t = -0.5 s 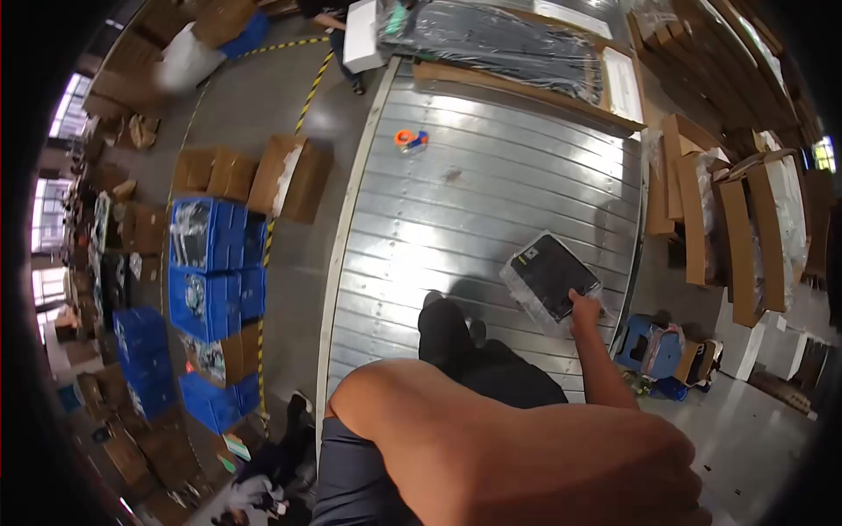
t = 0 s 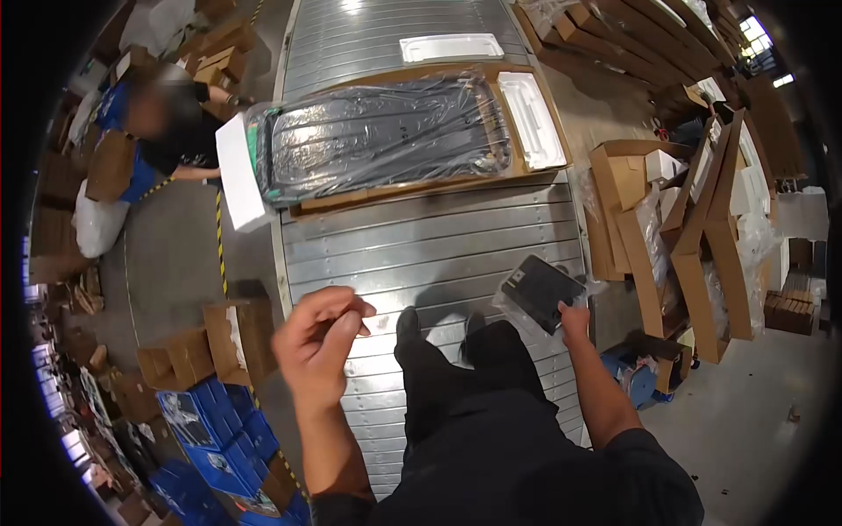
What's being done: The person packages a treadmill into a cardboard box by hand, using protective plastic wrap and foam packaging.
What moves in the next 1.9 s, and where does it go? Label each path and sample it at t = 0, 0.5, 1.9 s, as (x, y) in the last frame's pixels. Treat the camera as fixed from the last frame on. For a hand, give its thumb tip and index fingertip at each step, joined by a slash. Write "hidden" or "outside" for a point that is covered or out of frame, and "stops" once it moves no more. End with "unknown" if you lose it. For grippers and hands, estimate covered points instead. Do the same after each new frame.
black manual in clear plastic bag: (541, 292) (428, 151) (447, 131)
plastic-wrapped treadmill: (382, 135) (382, 135) (414, 136)
left hand: (354, 331)/(356, 315) (469, 259)/(470, 263) (469, 160)/(460, 158)
right hand: (558, 304)/(564, 305) (450, 124)/(454, 126) (552, 131)/(554, 127)

